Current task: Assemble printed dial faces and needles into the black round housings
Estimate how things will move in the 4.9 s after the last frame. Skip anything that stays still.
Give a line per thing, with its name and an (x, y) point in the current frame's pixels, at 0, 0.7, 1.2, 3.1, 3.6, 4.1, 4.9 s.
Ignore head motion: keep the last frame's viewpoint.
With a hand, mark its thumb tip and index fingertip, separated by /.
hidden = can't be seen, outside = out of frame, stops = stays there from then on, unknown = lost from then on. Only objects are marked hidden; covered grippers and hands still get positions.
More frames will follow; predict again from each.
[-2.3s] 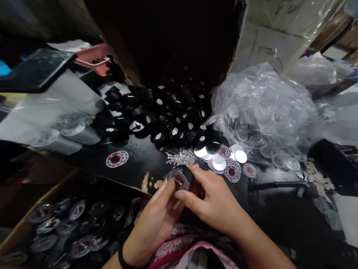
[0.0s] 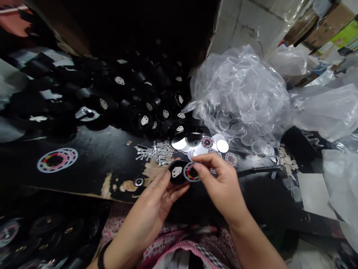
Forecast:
black round housing: (178, 172) (174, 189) (132, 186) hidden (198, 180) (197, 178) (204, 177)
printed dial face: (192, 172) (174, 190) (131, 186) hidden (198, 179) (196, 177) (204, 177)
thin metal hand tool: hidden hidden hidden (284, 165) (208, 176) (239, 174) (270, 172)
left hand: (170, 167)/(177, 162) (173, 190)/(175, 177) (132, 183)/(133, 177) unknown
right hand: (195, 164)/(191, 161) (181, 182)/(183, 178) (162, 165)/(164, 166) (290, 164)/(282, 160) (221, 174)/(215, 186) (194, 187)/(197, 198) (233, 179)/(226, 175)

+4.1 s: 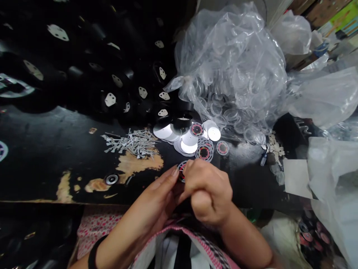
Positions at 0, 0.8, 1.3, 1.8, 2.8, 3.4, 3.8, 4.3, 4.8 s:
black round housing: (184, 172) (193, 171) (177, 173) (180, 168) (179, 180) hidden hidden hidden hidden
printed dial face: (183, 171) (193, 171) (178, 174) (180, 168) hidden hidden hidden hidden hidden
white gauge needle: (187, 172) (192, 171) (185, 170) (180, 168) hidden hidden hidden hidden hidden
thin metal hand tool: (228, 167) (259, 161) stops
black round housing: hidden hidden hidden hidden hidden (186, 115) (153, 165) (171, 141) (157, 157)
printed dial face: hidden hidden hidden hidden hidden hidden (200, 130) (198, 131) (176, 170)
left hand: (189, 173)/(189, 167) (189, 169)/(190, 162) (179, 175)/(177, 160) (172, 167)/(175, 159) (191, 182)/(186, 163) unknown
right hand: (179, 188)/(183, 199) (225, 173)/(218, 169) (186, 172)/(187, 174) (224, 131)/(213, 121) (185, 154)/(184, 172) (183, 124)/(184, 115) (170, 169)/(166, 155) (194, 134)/(197, 124) (173, 170)/(175, 162)

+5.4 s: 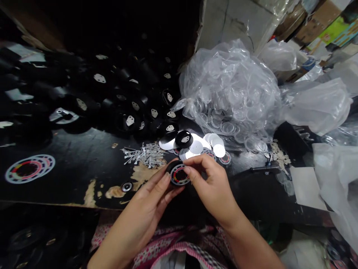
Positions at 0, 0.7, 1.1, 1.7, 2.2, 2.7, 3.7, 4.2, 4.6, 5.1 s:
thin metal hand tool: (264, 168) (264, 168) (264, 168) (264, 168) (264, 168) (264, 168) hidden hidden (216, 173) (234, 169)
black round housing: (177, 172) (178, 184) (130, 187) (143, 175) (165, 175) (170, 178) hidden hidden (197, 177) (189, 178)
printed dial face: (180, 175) (178, 185) (127, 188) (139, 176) (164, 176) (169, 180) hidden hidden (200, 177) (189, 174)
white gauge needle: hidden hidden hidden (166, 177) (167, 180) (169, 183) hidden hidden (196, 175) (192, 176)
left hand: (172, 170)/(176, 162) (180, 185)/(182, 171) (133, 185)/(134, 177) (143, 174)/(150, 168) (162, 173)/(160, 160) (171, 183)/(169, 169) unknown
right hand: (186, 168)/(183, 166) (182, 180)/(188, 176) (161, 165)/(165, 164) (168, 176)/(168, 177) (174, 179)/(174, 184) (177, 182)/(178, 188) unknown

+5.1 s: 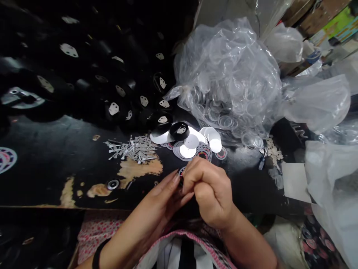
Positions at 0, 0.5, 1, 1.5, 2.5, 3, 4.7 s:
thin metal hand tool: (234, 169) (247, 166) (256, 163) (258, 165) hidden hidden hidden
white gauge needle: (186, 174) (182, 175) (178, 175) (179, 175) (181, 174) (181, 173) hidden
left hand: (182, 173)/(190, 171) (187, 176)/(191, 175) (177, 174)/(177, 168) (181, 177)/(180, 165) (175, 172)/(176, 163) (174, 171)/(177, 163) (185, 201)/(191, 181)
right hand: (198, 182)/(193, 203) (200, 185)/(200, 205) (266, 161)/(260, 160) (185, 175)/(186, 178) (216, 136)/(213, 128) (219, 129)/(218, 125) (204, 143)/(202, 133)

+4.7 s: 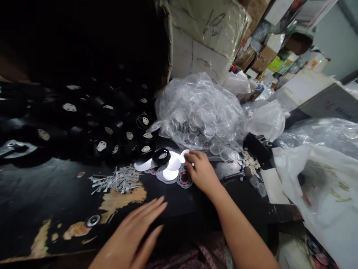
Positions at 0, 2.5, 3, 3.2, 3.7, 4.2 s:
black round housing: hidden hidden outside outside (65, 178) (138, 211)
plastic bag of clear covers: (200, 114) hidden (210, 130) stops

